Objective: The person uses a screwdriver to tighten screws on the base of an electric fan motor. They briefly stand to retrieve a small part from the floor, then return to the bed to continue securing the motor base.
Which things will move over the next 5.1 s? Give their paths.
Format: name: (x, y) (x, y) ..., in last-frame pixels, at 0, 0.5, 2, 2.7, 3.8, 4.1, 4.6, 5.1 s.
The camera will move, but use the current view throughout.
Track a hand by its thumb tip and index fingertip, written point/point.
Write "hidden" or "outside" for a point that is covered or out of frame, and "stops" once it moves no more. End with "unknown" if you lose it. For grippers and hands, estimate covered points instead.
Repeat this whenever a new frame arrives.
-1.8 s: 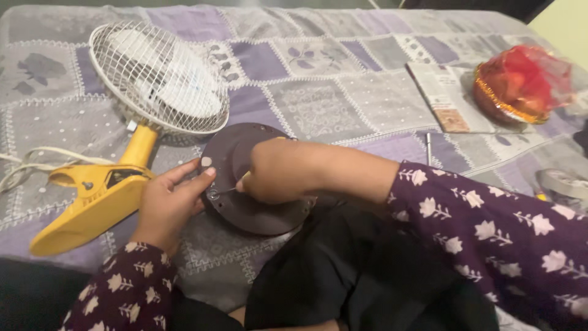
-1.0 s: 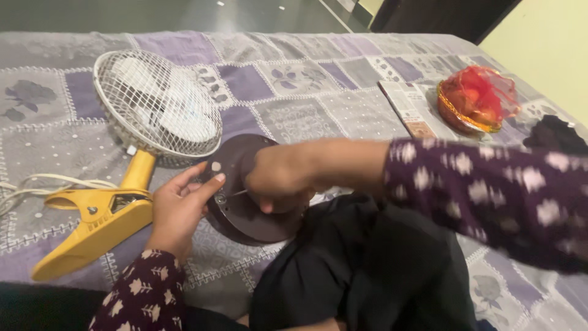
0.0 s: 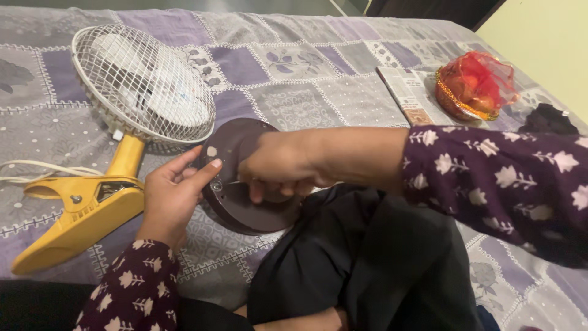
small black-handled screwdriver: (239, 182) (237, 184) (244, 170) (265, 167) (257, 145) (249, 148) (244, 145) (241, 153)
left hand: (218, 164)/(206, 145) (221, 165)/(208, 147) (217, 163)/(207, 150) (221, 171)/(210, 150) (207, 172)/(206, 151) (206, 171)/(208, 150) (201, 168)/(207, 150) (200, 167)/(208, 150)
right hand: (248, 181)/(261, 198) (269, 197)/(271, 181) (259, 176)/(254, 162) (276, 167)/(274, 156) (248, 144)/(260, 142) (241, 121)/(279, 143) (241, 133)/(252, 122) (245, 141)/(262, 130)

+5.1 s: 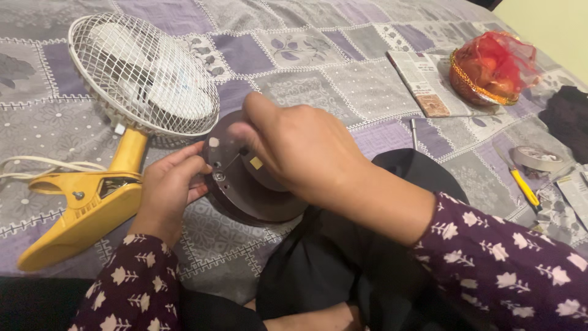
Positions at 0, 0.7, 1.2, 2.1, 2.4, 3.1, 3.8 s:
small black-handled screwdriver: (243, 151) (239, 153) (242, 136) (239, 135) (242, 137) (251, 142) (236, 146)
right hand: (246, 137)/(264, 125) (233, 122)/(258, 110) (249, 125)/(236, 96) (241, 116)/(239, 91) (236, 124)/(240, 100) (265, 122)/(257, 96) (227, 132)/(228, 111)

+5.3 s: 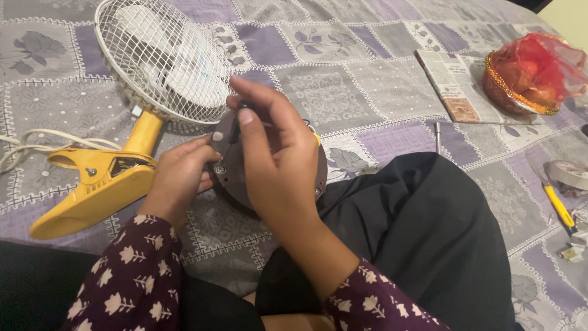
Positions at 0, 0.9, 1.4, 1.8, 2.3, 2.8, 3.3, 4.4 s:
small black-handled screwdriver: (235, 131) (214, 147) (217, 140) (214, 143) (209, 150) (212, 145) (211, 157) hidden
left hand: (212, 155)/(218, 138) (211, 186)/(209, 172) (213, 181)/(202, 183) (213, 180)/(202, 185) (214, 188)/(197, 190) (212, 185)/(201, 186) stops
right hand: (240, 115)/(234, 84) (204, 129)/(204, 107) (208, 126)/(217, 110) (216, 124)/(214, 111) (206, 136)/(206, 122) (212, 136)/(209, 116) (211, 135)/(208, 116) (207, 134)/(204, 118)

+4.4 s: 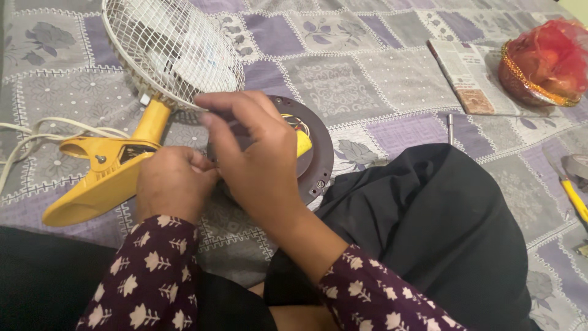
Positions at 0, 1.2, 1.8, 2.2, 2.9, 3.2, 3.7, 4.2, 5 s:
small black-handled screwdriver: hidden (233, 167) (214, 182) (200, 194) (200, 194) hidden hidden hidden hidden
left hand: (220, 173)/(207, 175) (210, 132)/(207, 129) (177, 121)/(176, 121) outside unknown
right hand: (208, 117)/(205, 99) (268, 133)/(257, 123) (214, 138)/(208, 131) outside unknown

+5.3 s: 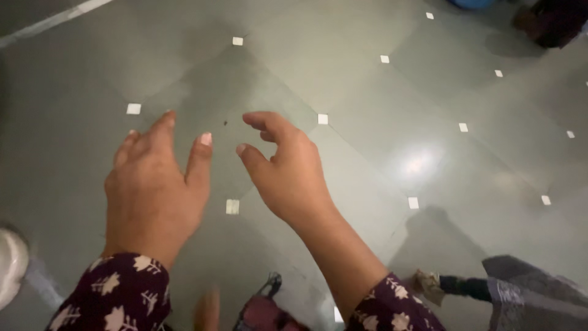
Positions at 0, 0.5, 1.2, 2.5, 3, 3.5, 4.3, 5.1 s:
small dark screw: (225, 122) (225, 122) (225, 122) (190, 272) (191, 265) (190, 248) (221, 175) (151, 190)
left hand: (207, 144)/(169, 124) (197, 211)/(163, 191) (225, 291)/(202, 264) (188, 292)/(186, 276) (180, 288)/(183, 277) (187, 254)/(191, 252) (209, 169)/(220, 172) (138, 191)/(162, 201)
right hand: (243, 150)/(247, 119) (253, 189)/(253, 162) (263, 224)/(253, 211) (198, 272)/(200, 266) (202, 267)/(198, 265) (196, 247)/(187, 242) (226, 172)/(216, 166) (154, 194)/(147, 191)

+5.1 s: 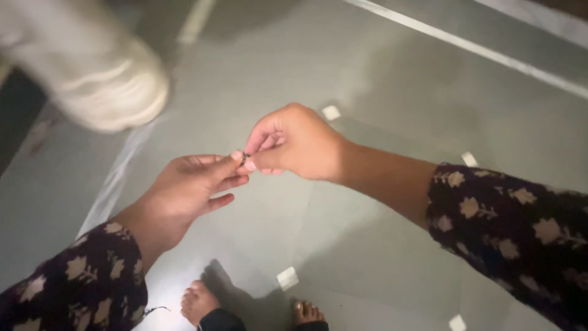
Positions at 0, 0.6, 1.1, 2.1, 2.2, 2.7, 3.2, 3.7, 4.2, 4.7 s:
small dark screw: (244, 159) outside hidden hidden hidden hidden hidden hidden hidden hidden
left hand: (240, 152)/(250, 175) outside/(1, 232) unknown
right hand: (246, 164)/(246, 157) outside unknown

